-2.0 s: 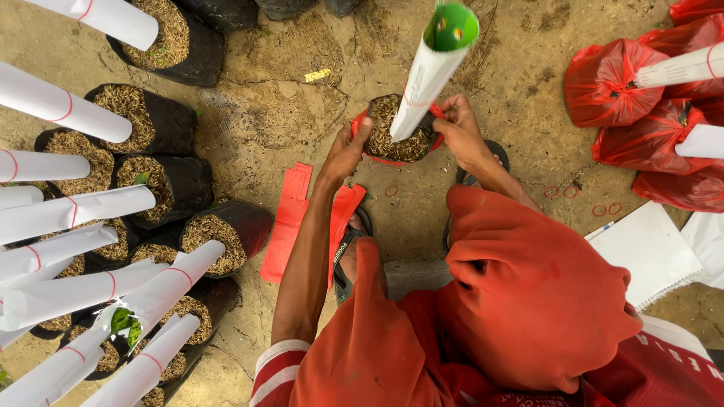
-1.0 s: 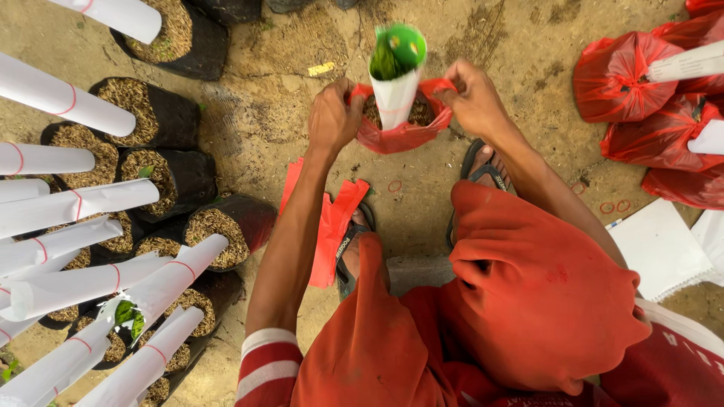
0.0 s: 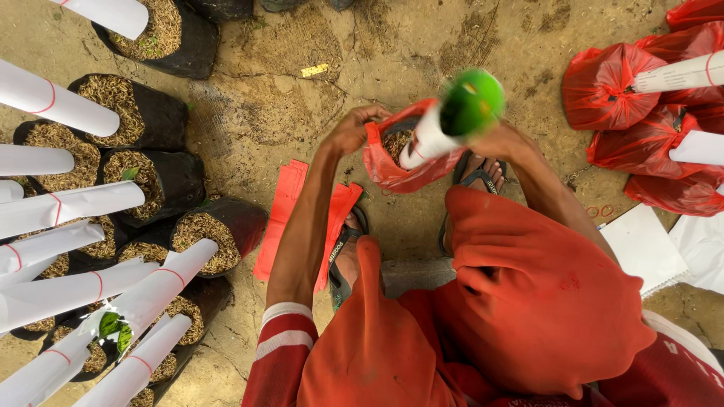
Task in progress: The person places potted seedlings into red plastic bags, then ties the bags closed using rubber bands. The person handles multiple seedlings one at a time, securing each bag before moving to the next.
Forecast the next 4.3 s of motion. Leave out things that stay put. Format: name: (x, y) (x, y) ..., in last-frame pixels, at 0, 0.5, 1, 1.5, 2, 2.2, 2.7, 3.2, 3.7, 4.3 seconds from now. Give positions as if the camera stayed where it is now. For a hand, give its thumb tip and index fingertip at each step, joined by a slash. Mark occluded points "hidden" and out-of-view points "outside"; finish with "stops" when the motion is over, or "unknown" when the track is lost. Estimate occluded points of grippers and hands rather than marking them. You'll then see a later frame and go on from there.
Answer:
potted seedling in white paper sleeve: (432, 136) (402, 188) (395, 133) (386, 100) (381, 86) (398, 83) (387, 95) (418, 106) (410, 126) (414, 144)
red plastic bag: (402, 172) (406, 136) (405, 175) (400, 159) (404, 142) (398, 140) (401, 147) (407, 147) (410, 159) (396, 130)
left hand: (387, 114)/(395, 116) (387, 110)/(386, 119) (356, 116)/(349, 126) (363, 134)/(359, 145) (364, 105)/(345, 118) (369, 100)/(348, 110) (377, 105)/(370, 86) (391, 118)/(396, 105) (387, 98)/(395, 94) (394, 86)/(398, 77)
right hand: (455, 137)/(443, 116) (436, 135)/(446, 141) (445, 126)/(456, 132) (440, 120)/(438, 129) (436, 105)/(455, 113) (419, 89)/(412, 68) (407, 80)/(392, 76) (405, 100)/(402, 89) (412, 89)/(408, 85) (414, 88)/(410, 79)

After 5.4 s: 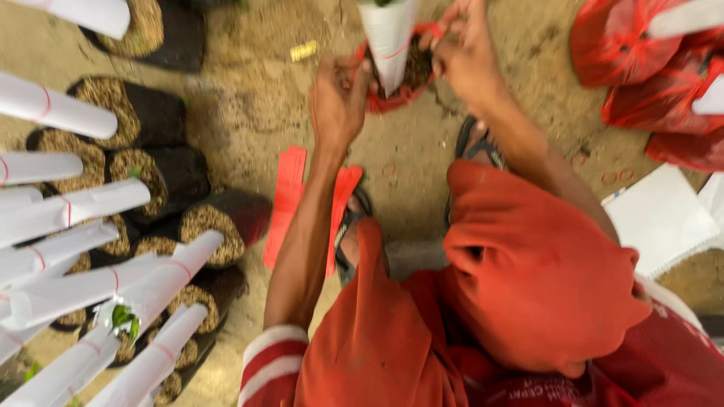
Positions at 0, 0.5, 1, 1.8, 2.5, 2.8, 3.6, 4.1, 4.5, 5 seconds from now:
potted seedling in white paper sleeve: (390, 51) (379, 35) (397, 25) (417, 167) (409, 179) (413, 183) (423, 184) (420, 128) (428, 98) (400, 82)
red plastic bag: (396, 98) (403, 90) (402, 86) (407, 86) (413, 89) (412, 94) (416, 96) (409, 82) (409, 84) (424, 101)
left hand: (365, 67)/(355, 68) (360, 47)/(353, 45) (370, 46)/(369, 24) (399, 110)/(396, 85) (404, 125)/(404, 69) (408, 131)/(402, 82) (410, 140)/(409, 118) (408, 103)/(399, 102) (396, 91)/(395, 92) (391, 82)/(394, 71)
right hand: (433, 42)/(441, 16) (455, 25)/(453, 34) (428, 31)/(433, 23) (413, 120)/(403, 110) (404, 130)/(404, 128) (414, 112)/(414, 106) (417, 122)/(420, 132) (420, 93)/(427, 95) (425, 76)/(442, 78) (431, 60)/(428, 64)

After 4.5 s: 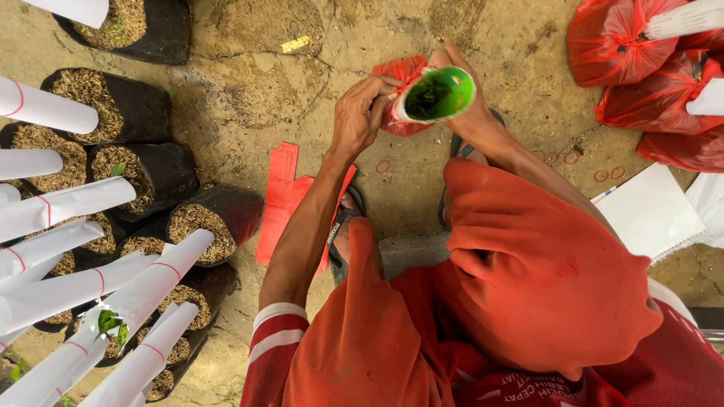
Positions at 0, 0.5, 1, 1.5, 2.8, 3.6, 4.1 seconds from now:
potted seedling in white paper sleeve: (421, 102) (393, 86) (402, 121) (413, 129) (422, 118) (423, 90) (418, 174)
red plastic bag: (402, 88) (416, 105) (406, 86) (405, 85) (404, 108) (413, 119) (408, 102)
left hand: (389, 95)/(388, 95) (384, 85)/(386, 74) (392, 86)/(391, 88) (394, 87)/(393, 90) (411, 95)/(404, 64) (405, 85)/(377, 58) (411, 120)/(402, 78)
right hand: (418, 80)/(434, 83) (424, 64)/(421, 68) (421, 86)/(413, 78) (422, 78)/(420, 77) outside (425, 86)/(421, 71) (424, 129)/(415, 126)

